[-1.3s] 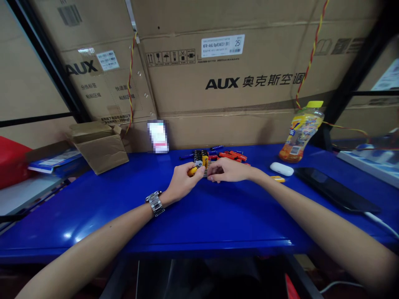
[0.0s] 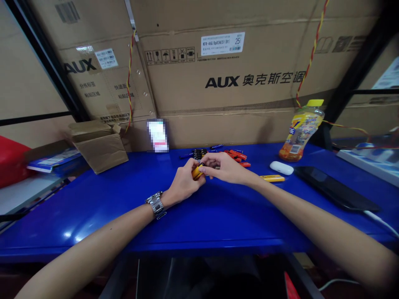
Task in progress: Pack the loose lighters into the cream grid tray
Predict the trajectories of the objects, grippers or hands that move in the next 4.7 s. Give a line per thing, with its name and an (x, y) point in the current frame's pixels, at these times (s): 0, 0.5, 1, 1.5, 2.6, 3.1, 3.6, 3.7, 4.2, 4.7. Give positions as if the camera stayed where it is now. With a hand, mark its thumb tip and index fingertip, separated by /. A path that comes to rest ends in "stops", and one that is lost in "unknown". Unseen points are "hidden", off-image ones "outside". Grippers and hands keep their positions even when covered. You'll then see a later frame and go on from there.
yellow lighter: (198, 172) (210, 156) (207, 161) stops
yellow lighter: (272, 179) (272, 179) (272, 179) (272, 179) (211, 150) (208, 166) (201, 168) (200, 169) (194, 171) (197, 171)
left hand: (204, 175)/(201, 169) (194, 170)/(192, 158) (194, 170)/(194, 160) (194, 170)/(195, 161) (195, 171)/(196, 163) (210, 174)/(206, 167) (204, 172)/(202, 173) (207, 169)/(201, 178) (202, 172)/(194, 178) (205, 176)/(200, 176)
right hand: (199, 170)/(200, 169) (212, 151)/(216, 151) (210, 160)/(208, 155) (248, 172)/(241, 168) (220, 146)/(220, 140) (210, 159)/(211, 157) (210, 155)/(211, 160) (210, 158)/(212, 163) (209, 165)/(211, 169) (206, 174)/(205, 173)

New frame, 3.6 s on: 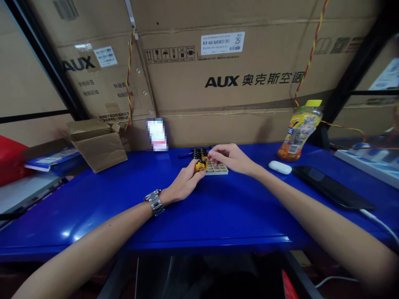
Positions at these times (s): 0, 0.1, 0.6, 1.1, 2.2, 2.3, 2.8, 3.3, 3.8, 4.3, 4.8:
red lighter: hidden hidden hidden hidden hidden hidden (234, 159) (228, 155) (199, 166) (193, 170) (193, 170)
left hand: (204, 171)/(201, 172) (206, 168)/(200, 177) (201, 171)/(194, 177) (204, 175)/(199, 175) (192, 168)/(193, 160) (191, 168)/(193, 160) (192, 168)/(193, 161) (196, 167)/(197, 162) (204, 167)/(204, 171) (202, 169)/(189, 178) (202, 169)/(190, 177)
right hand: (210, 154)/(210, 159) (209, 157)/(212, 162) (208, 165)/(210, 169) (205, 173)/(205, 173) (205, 163)/(209, 166) (209, 159)/(212, 164) (239, 167)/(233, 164) (223, 156)/(227, 151) (203, 163)/(207, 163) (210, 157)/(215, 164) (210, 164)/(213, 170)

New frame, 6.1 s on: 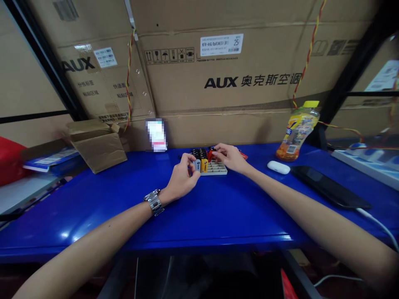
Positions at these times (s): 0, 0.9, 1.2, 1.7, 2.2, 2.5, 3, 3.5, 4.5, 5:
red lighter: hidden (223, 154) (222, 154) (216, 146) (193, 160) (189, 160) (191, 168) (192, 168) (210, 156) (209, 157)
left hand: (195, 172)/(195, 162) (196, 173)/(197, 165) (196, 173)/(198, 165) (199, 166)/(198, 166) (198, 160)/(199, 162) (195, 158)/(195, 164) (200, 168)/(190, 175) (199, 168)/(193, 173) (200, 170)/(199, 163) (200, 171)/(200, 163)
right hand: (212, 152)/(214, 153) (223, 157)/(223, 156) (224, 160)/(224, 159) (220, 148)/(219, 149) (200, 169)/(198, 173) (205, 162)/(208, 169) (208, 162)/(213, 169) (205, 163)/(209, 170) (212, 157)/(211, 153) (229, 156)/(226, 152)

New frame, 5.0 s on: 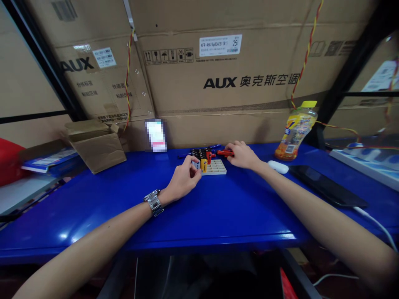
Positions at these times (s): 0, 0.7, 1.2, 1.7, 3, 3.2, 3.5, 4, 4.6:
red lighter: (225, 153) (225, 153) (211, 159) (198, 163) (188, 166) (192, 164) (196, 163) (203, 153) (209, 159)
left hand: (200, 171)/(200, 163) (201, 171)/(200, 165) (203, 165)/(201, 160) (204, 168)/(203, 169) (184, 152)/(194, 171) (189, 154)/(197, 167) (200, 163)/(196, 163) (197, 161)/(195, 161) (198, 162)/(194, 168)
right hand: (229, 155)/(226, 152) (229, 151)/(227, 150) (208, 161)/(208, 152) (205, 153)/(205, 145) (220, 148)/(220, 151) (219, 146)/(220, 152) (209, 153)/(212, 160) (212, 146)/(214, 147) (211, 155)/(212, 152)

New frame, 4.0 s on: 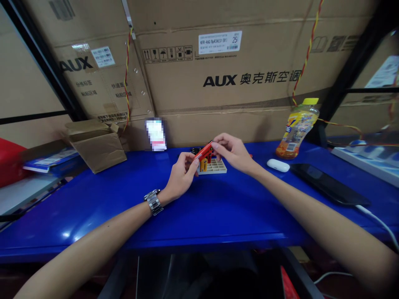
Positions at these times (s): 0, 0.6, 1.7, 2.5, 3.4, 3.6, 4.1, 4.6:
red lighter: (203, 152) (209, 158) (209, 159) (209, 159) hidden hidden hidden hidden
red lighter: hidden hidden (225, 151) (189, 161) (190, 166) (196, 167) (212, 149) (211, 161)
left hand: (197, 160)/(195, 160) (198, 161)/(195, 167) (200, 163)/(198, 168) (197, 158)/(194, 167) (200, 168)/(190, 174) (202, 173)/(197, 173) (198, 171)/(194, 159) (198, 170)/(195, 161)
right hand: (212, 145)/(214, 146) (212, 154)/(212, 151) (222, 145)/(227, 149) (212, 147)/(214, 155) (208, 155)/(211, 161) (204, 162)/(206, 165) (220, 143)/(223, 144) (211, 155)/(213, 155)

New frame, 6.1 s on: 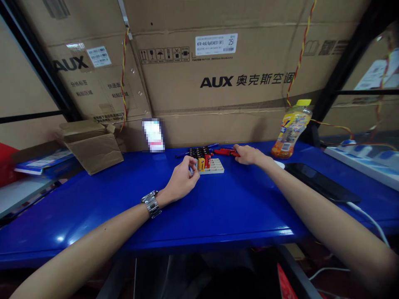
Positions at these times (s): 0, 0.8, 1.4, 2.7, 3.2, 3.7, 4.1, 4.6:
red lighter: (233, 153) (202, 156) (184, 159) (197, 164) (209, 162) stops
red lighter: (222, 152) hidden hidden hidden hidden (221, 151) (222, 155) (220, 143)
left hand: (197, 172)/(197, 165) (201, 163)/(200, 162) (191, 156)/(190, 165) (200, 174)/(199, 167) (196, 173)/(196, 163) (196, 173)/(197, 166) (197, 173)/(198, 167) (202, 168)/(199, 166)
right hand: (237, 158)/(235, 152) (202, 165)/(204, 157) (209, 156)/(211, 161) (203, 153)/(205, 156) (208, 157)/(211, 155) (223, 153)/(221, 148) (222, 153)/(223, 154) (219, 147)/(218, 143)

